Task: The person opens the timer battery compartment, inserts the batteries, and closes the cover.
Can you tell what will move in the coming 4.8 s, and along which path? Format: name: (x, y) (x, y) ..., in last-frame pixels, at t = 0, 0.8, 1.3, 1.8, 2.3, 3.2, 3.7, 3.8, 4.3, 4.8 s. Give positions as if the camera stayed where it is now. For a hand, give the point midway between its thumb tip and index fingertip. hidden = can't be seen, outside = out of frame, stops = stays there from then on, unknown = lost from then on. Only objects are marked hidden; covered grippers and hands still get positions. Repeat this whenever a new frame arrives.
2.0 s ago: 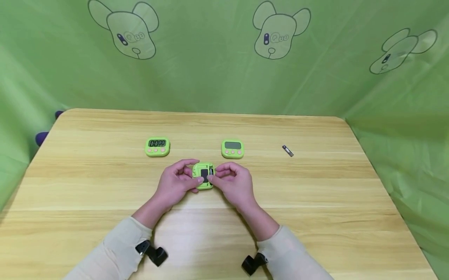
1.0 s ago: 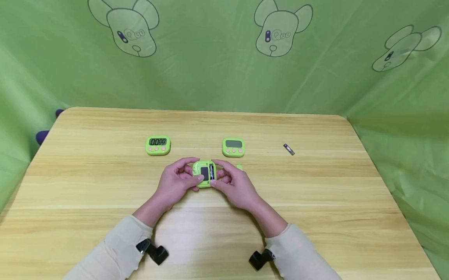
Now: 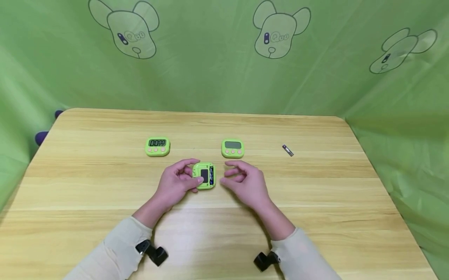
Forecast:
green digital timer: (204, 176) (204, 176) (204, 176) (204, 176) (204, 176) (203, 177) (201, 172) (200, 170) (200, 161) (196, 150)
green battery cover: hidden (235, 174) (228, 177) (216, 177) (213, 176) (212, 178) (209, 173) hidden hidden hidden
left hand: (213, 170) (213, 170) (213, 171) (213, 171) (212, 170) (211, 172) (209, 164) (207, 162) (205, 161) (200, 151)
right hand: (234, 171) (247, 172) (239, 177) (228, 174) (226, 174) (224, 174) (217, 174) (216, 173) (222, 157) (214, 153)

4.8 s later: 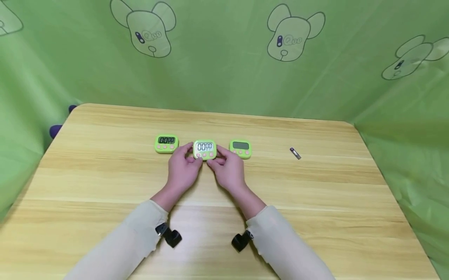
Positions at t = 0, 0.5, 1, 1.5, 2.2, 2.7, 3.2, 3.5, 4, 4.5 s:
green digital timer: (241, 149) (241, 149) (241, 149) (241, 149) (241, 149) (241, 149) (242, 148) (242, 151) (249, 158) (243, 161)
left hand: (208, 151) (207, 147) (208, 146) (208, 151) (234, 167) (244, 155) (244, 150) (244, 152) (251, 157) (247, 156)
right hand: (222, 153) (221, 149) (219, 150) (222, 153) (248, 169) (263, 157) (258, 153) (259, 154) (266, 162) (261, 168)

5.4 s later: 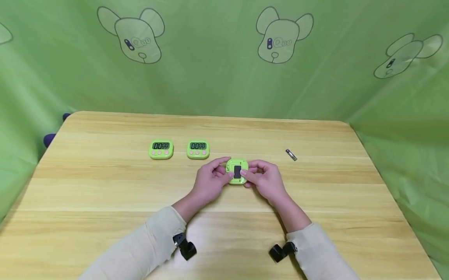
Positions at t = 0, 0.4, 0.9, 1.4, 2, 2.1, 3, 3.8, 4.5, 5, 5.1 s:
green battery cover: (246, 172) (246, 172) (245, 173) (244, 172) (243, 172) (242, 172) (245, 169) (255, 172) stops
right hand: (253, 169) (253, 170) (253, 170) (253, 169) (251, 167) (251, 167) (254, 166) (267, 169) (299, 156) (299, 152) (299, 152)

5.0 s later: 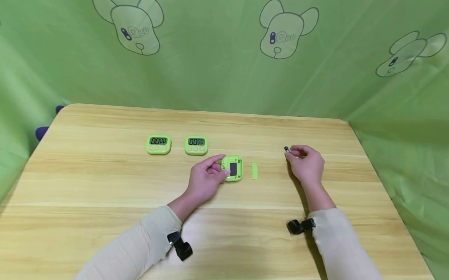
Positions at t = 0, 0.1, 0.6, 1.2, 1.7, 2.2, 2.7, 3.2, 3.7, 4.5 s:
small black battery: (289, 152) (288, 151) (290, 154) (274, 161) (271, 161) (256, 167) (244, 169) (239, 167) stops
right hand: (299, 150) (298, 150) (296, 152) (284, 158) (280, 157) (266, 164) (255, 168) (252, 167) (254, 165) (249, 165)

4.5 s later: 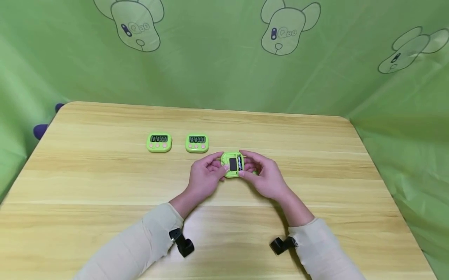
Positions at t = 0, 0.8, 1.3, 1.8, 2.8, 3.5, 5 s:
green battery cover: hidden hidden (256, 167) (253, 169) (243, 166) (242, 166) hidden
right hand: (250, 162) (253, 162) (270, 165) (265, 168) (254, 166) (256, 162) (250, 163)

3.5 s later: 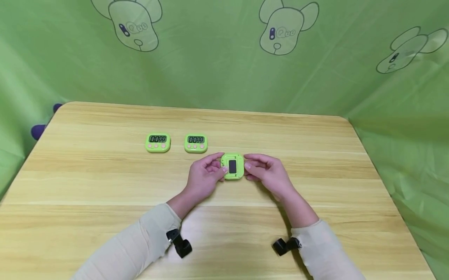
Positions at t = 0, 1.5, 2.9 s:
green digital timer: (232, 166) (233, 159) (237, 147)
left hand: (237, 161) (235, 156) (239, 149)
right hand: (255, 162) (249, 163) (255, 151)

